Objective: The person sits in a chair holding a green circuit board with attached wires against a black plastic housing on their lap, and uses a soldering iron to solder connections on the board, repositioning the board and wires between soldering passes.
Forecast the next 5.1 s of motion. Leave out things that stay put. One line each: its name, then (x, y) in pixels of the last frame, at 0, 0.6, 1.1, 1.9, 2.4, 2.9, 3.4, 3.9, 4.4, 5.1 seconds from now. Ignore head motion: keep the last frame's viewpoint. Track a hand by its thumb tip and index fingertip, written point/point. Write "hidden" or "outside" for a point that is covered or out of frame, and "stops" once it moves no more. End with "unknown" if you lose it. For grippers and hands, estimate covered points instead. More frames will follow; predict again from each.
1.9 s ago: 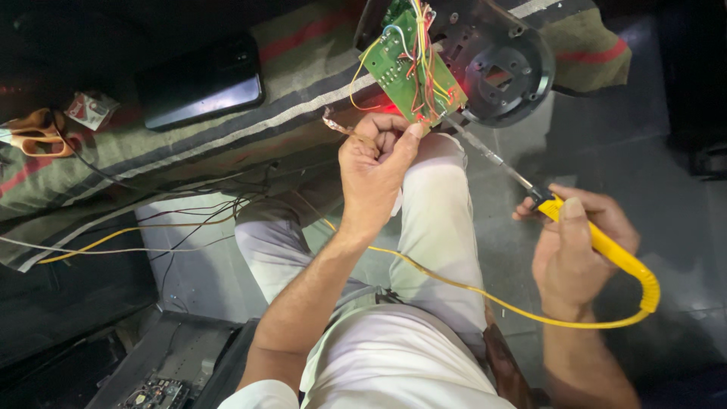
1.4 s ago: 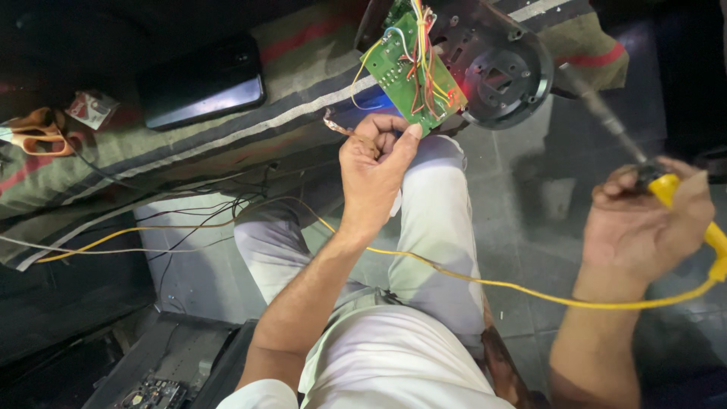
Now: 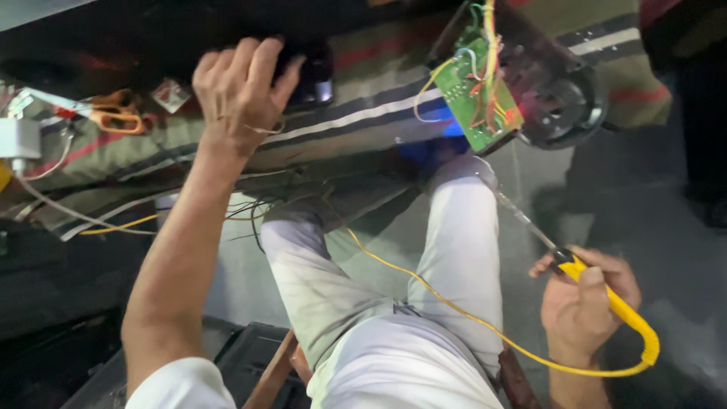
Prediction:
yellow soldering iron: (571, 267) (568, 279) (562, 285) (565, 288) (561, 287) stops
green circuit board with wires: (477, 95) (477, 95) (477, 95) (490, 94) (497, 94) (504, 95) (493, 98) stops
left hand: (293, 61)/(277, 46) (265, 77)/(263, 52) (394, 136)/(411, 121) (478, 145)/(499, 133) (489, 147)/(505, 133) (513, 138)/(522, 124) (487, 139)/(511, 127) (493, 136)/(510, 132) stops
right hand: (594, 272)/(579, 263) (590, 286)/(576, 274) (582, 290)/(565, 278) (582, 292)/(566, 283) (578, 289)/(563, 282) stops

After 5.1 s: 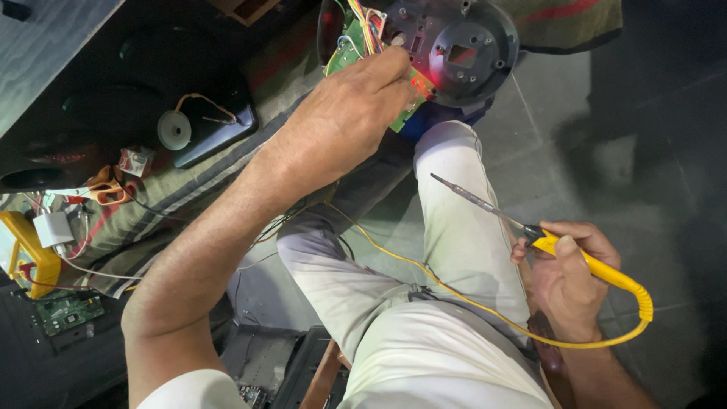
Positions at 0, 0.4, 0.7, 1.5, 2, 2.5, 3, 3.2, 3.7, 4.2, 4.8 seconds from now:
yellow soldering iron: (545, 240) (544, 240) (550, 236) (524, 60) (499, 46) (551, 86) (528, 227) (512, 228) (508, 213) stops
green circuit board with wires: (384, 68) (384, 67) (383, 66) (383, 73) (367, 73) (376, 74) stops
left hand: (392, 109)/(406, 97) (385, 115)/(405, 100) (390, 110)/(408, 95) (403, 89)/(413, 71) (400, 97)/(405, 80) (391, 108)/(391, 97) (390, 116)/(387, 106) (391, 111)/(387, 106) (394, 112)/(388, 107) (397, 112)/(394, 105) (399, 114)/(400, 102)
right hand: (565, 240)/(547, 236) (565, 240)/(547, 236) (567, 236)/(551, 231) (448, 99)/(476, 80) (427, 93)/(455, 70) (495, 123)/(516, 97) (539, 262)/(539, 215) (520, 239)/(526, 209) (515, 224)/(518, 204) stops

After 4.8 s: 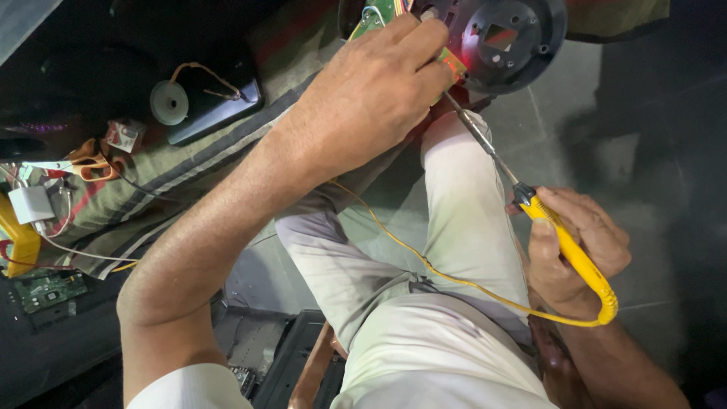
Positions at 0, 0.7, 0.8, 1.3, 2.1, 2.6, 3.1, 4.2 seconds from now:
yellow soldering iron: (530, 204) (541, 200) (543, 201) (543, 200) (554, 207) (559, 206) (568, 205) (580, 218)
left hand: (428, 96)/(430, 83) (427, 94)/(432, 80) (426, 93)/(433, 79) (427, 96)/(425, 88) (429, 96)/(426, 86) (432, 94)/(437, 78) (428, 80)/(427, 69) (444, 77)/(441, 67)
right hand: (541, 218)/(545, 196) (557, 215)/(550, 193) (558, 217)/(551, 192) (559, 213)/(554, 193) (569, 217)/(562, 200) (576, 219)/(568, 199) (589, 218)/(576, 199) (599, 230)/(589, 209)

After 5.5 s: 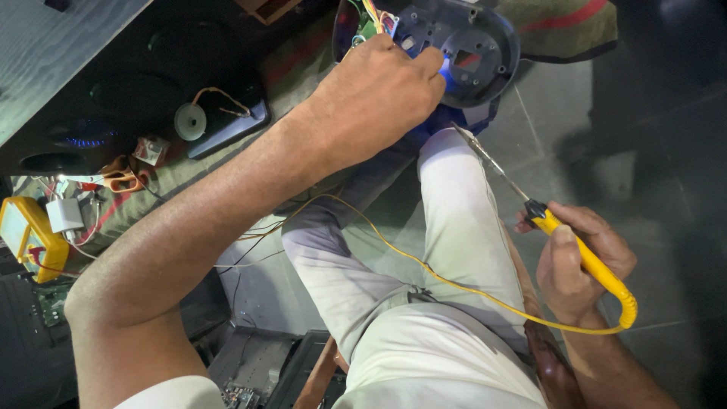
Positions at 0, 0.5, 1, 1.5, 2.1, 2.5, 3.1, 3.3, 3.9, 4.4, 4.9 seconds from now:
left hand: (410, 96)/(410, 86) (404, 103)/(405, 91) (400, 102)/(402, 89) (402, 100)/(405, 88) (406, 103)/(410, 90) (406, 103)/(410, 90) (403, 105)/(409, 90) (405, 105)/(407, 93) (406, 102)/(408, 90) (407, 76)/(401, 58) (369, 57)/(364, 47)

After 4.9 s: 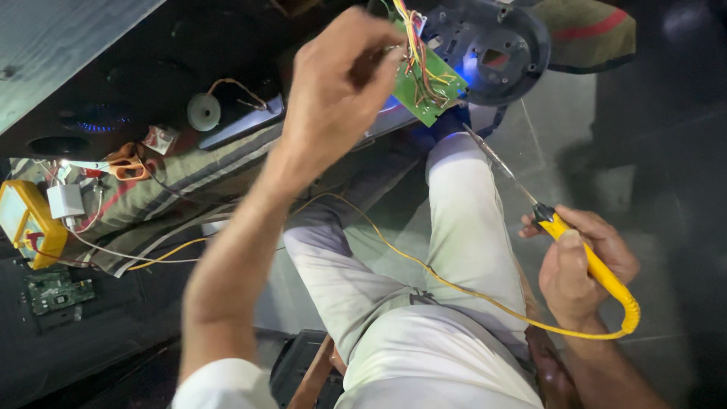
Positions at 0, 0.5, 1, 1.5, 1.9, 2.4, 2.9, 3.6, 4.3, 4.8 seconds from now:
yellow soldering iron: (553, 224) (544, 237) (523, 248) (524, 249) (524, 250) (523, 251) (522, 249) (523, 245) (535, 239) (533, 238)
left hand: (401, 56)/(397, 46) (395, 143)/(392, 136) (398, 122)/(395, 101) (420, 92)/(414, 91) (427, 90)/(421, 98) (424, 85)/(420, 101) (418, 85)/(416, 96) (388, 113)/(398, 113) (418, 103)/(437, 89) (424, 108)/(443, 90)
right hand: (569, 233)/(558, 216) (564, 246)/(550, 232) (540, 254)/(528, 242) (540, 257)/(528, 243) (540, 257)/(530, 240) (541, 257)/(529, 242) (540, 256)/(529, 239) (542, 250)/(529, 235) (554, 243)/(542, 226) (553, 241)/(541, 226)

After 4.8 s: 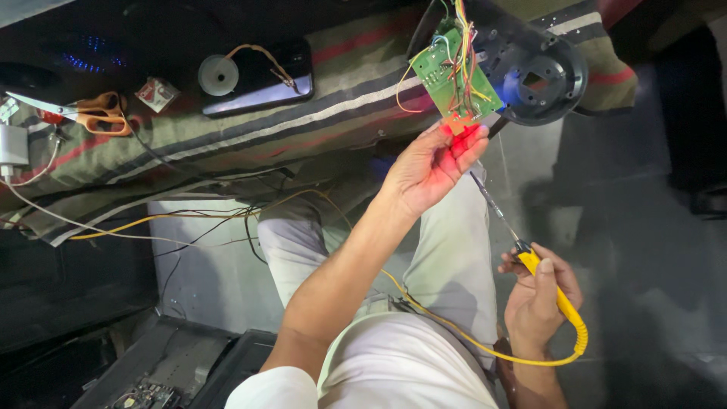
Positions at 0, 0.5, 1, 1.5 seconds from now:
left hand: (451, 120)/(470, 107) (456, 119)/(473, 110) (454, 114)/(465, 116) (452, 110)/(462, 122)

